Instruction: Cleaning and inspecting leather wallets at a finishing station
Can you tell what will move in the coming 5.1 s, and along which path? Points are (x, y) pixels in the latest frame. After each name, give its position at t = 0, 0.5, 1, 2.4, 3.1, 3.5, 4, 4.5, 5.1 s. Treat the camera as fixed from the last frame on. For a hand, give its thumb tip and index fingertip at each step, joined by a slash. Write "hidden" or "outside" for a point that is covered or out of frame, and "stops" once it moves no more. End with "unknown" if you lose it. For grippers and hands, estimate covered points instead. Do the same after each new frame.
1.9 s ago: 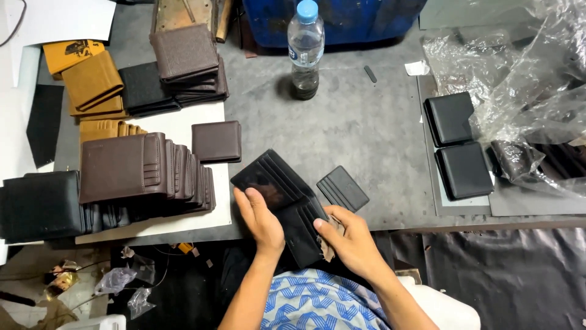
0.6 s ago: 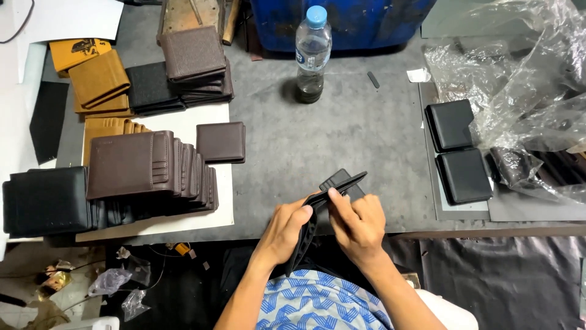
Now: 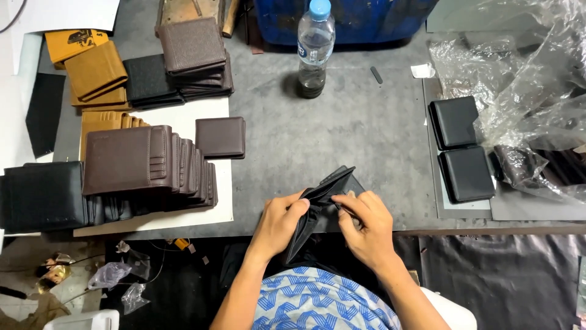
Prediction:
black leather bifold wallet: (313, 204) (305, 202) (311, 194) (297, 188) (300, 204) (320, 171) (283, 178) (282, 181) (293, 183)
black leather card holder insert: (348, 182) (348, 182) (348, 182) (348, 182) hidden hidden (348, 195) (348, 204) (351, 192)
small beige wiping cloth: hidden hidden (354, 181) (298, 224) (367, 204) (343, 228) (350, 227) (376, 213) (354, 229)
left hand: (308, 202)/(314, 193) (294, 195)/(305, 179) (311, 200)/(304, 180) (289, 181)/(285, 163) (276, 185)/(320, 233) (290, 205)/(291, 173) (290, 182)/(263, 163) (294, 189)/(263, 164) (300, 189)/(272, 164)
right hand: (342, 206)/(333, 199) (334, 214)/(324, 203) (364, 187)/(370, 184) (307, 245)/(293, 240) (339, 197)/(347, 196) (349, 199)/(346, 191) (330, 222)/(340, 201) (350, 209)/(371, 212) (351, 199)/(353, 191)

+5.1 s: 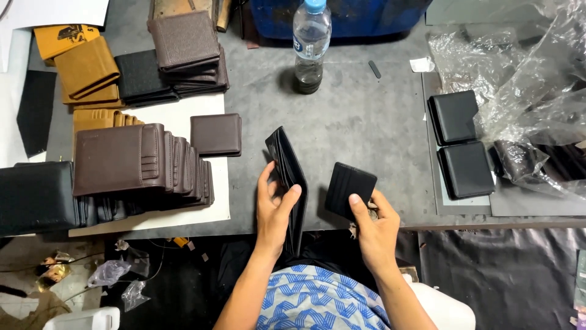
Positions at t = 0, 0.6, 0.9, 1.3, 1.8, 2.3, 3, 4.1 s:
black leather bifold wallet: (292, 182) (281, 167) (282, 165) stops
black leather card holder insert: (351, 192) (344, 194) (338, 196) (312, 192) (310, 190) (311, 195) hidden (347, 202)
small beige wiping cloth: (354, 227) (357, 231) (354, 233) (341, 199) (315, 194) (352, 201) (304, 207) (364, 238)
left hand: (299, 188)/(271, 162) (280, 178)/(252, 151) (279, 193)/(283, 177) (307, 186)/(325, 178) (286, 189)/(300, 187) (298, 182)/(324, 182) (289, 181)/(326, 169) (304, 173)/(243, 148)
right hand: (351, 197)/(352, 189) (355, 199)/(346, 191) (351, 202)/(341, 191) (349, 207)/(362, 179) (306, 221)/(318, 174) (359, 214)/(358, 195) (313, 213)/(308, 181) (372, 217)/(366, 198)

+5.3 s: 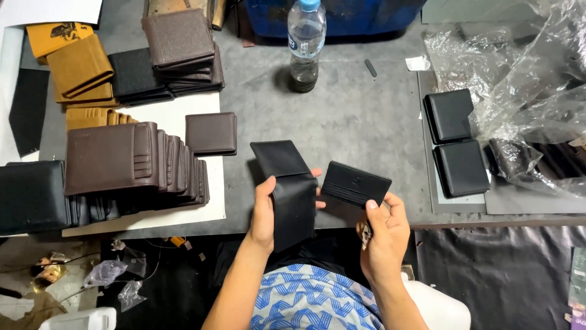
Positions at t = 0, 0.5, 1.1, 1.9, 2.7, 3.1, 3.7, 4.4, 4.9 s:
black leather bifold wallet: (288, 186) (257, 164) (268, 179) (270, 183) (277, 190) (282, 189) (312, 184) (304, 187) (286, 229)
black leather card holder insert: (355, 185) (318, 203) (326, 191) (314, 192) (301, 209) (304, 213) hidden hidden hidden
small beige wiping cloth: (365, 233) (337, 249) (343, 239) (320, 238) (333, 210) (337, 217) (344, 215) hidden hidden
left hand: (272, 176)/(318, 175) (259, 182)/(283, 143) (283, 204)/(275, 151) (221, 191)/(261, 148) (230, 188)/(284, 161) (256, 185)/(295, 160) (308, 185)/(267, 160) (273, 176)/(308, 159) (261, 202)/(300, 179)
right hand: (372, 202)/(376, 195) (337, 214)/(334, 208) (345, 203)/(360, 175) (324, 203)/(338, 176) (308, 210)/(333, 163) (315, 209)/(334, 172) (324, 205)/(330, 187) (267, 258)/(285, 194) (330, 172)/(312, 162)

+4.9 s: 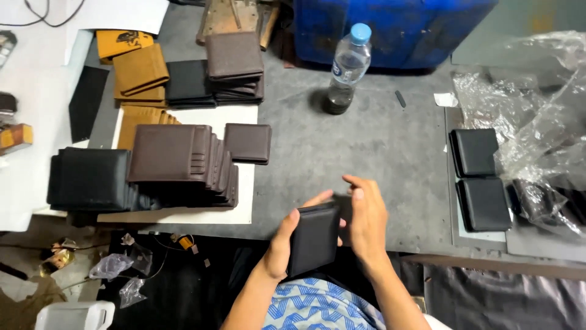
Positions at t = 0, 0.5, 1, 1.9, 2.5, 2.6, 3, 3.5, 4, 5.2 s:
black leather bifold wallet: (314, 238) (301, 220) (245, 260) (75, 264) (62, 235) (48, 223) (66, 174) (38, 161) hidden hidden
black leather card holder insert: hidden hidden hidden hidden (64, 264) (48, 253) hidden hidden hidden hidden
small beige wiping cloth: hidden hidden hidden hidden hidden hidden hidden (252, 247) (373, 241) (354, 258)
black leather bifold wallet: (483, 204) (483, 204) (483, 204) (483, 204) (483, 204) (483, 204) (483, 204) (483, 204) (483, 204) (401, 224)
left hand: (296, 209)/(330, 193) (263, 214)/(273, 214) (205, 254)/(228, 240) (29, 288)/(49, 269) (15, 265)/(23, 247) (15, 249)/(20, 237) (29, 178)/(31, 171) (131, 262)/(141, 252) (366, 225)/(372, 226) (350, 199)/(378, 202)
right hand: (362, 190)/(343, 179) (313, 239)/(318, 228) (266, 238)/(262, 252) (141, 279)/(141, 276) (81, 247)/(93, 238) (64, 250)/(77, 233) (171, 279)/(168, 275) (257, 243)/(248, 236) (387, 236)/(379, 217) (376, 246)/(433, 237)

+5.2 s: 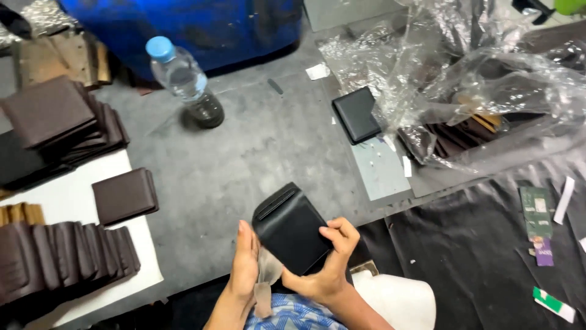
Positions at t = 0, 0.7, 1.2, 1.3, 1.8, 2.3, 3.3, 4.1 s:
small beige wiping cloth: (266, 278) (251, 263) (286, 255) (292, 242) (224, 227) (204, 275) (216, 224) (289, 223)
black leather bifold wallet: (293, 229) (219, 225) (223, 225) (223, 222) (222, 238) (212, 239) (200, 245) (247, 239)
left hand: (241, 221)/(278, 207) (216, 243)/(225, 228) (202, 231)/(213, 224) (202, 226)/(219, 222) (204, 254)/(247, 217) (148, 277)/(227, 215) (141, 275)/(209, 223) (233, 261)/(247, 229)
right hand: (282, 259)/(324, 231) (251, 275)/(246, 262) (289, 257)/(280, 242) (299, 247)/(304, 229) (237, 260)/(232, 221) (211, 327)/(202, 272) (209, 289)/(224, 226) (277, 234)/(274, 216)

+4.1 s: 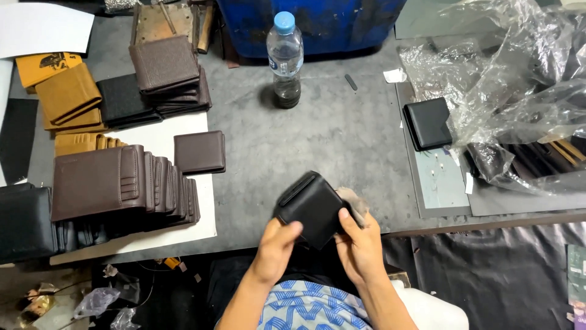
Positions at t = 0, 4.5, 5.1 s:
small beige wiping cloth: (353, 204) (364, 221) (322, 217)
black leather bifold wallet: (311, 209) (299, 193) (293, 202)
left hand: (300, 224)/(313, 200) (269, 183)/(277, 156) (240, 186)/(278, 160)
right hand: (342, 210)/(338, 195) (375, 239)/(362, 228) (323, 236)/(325, 224)

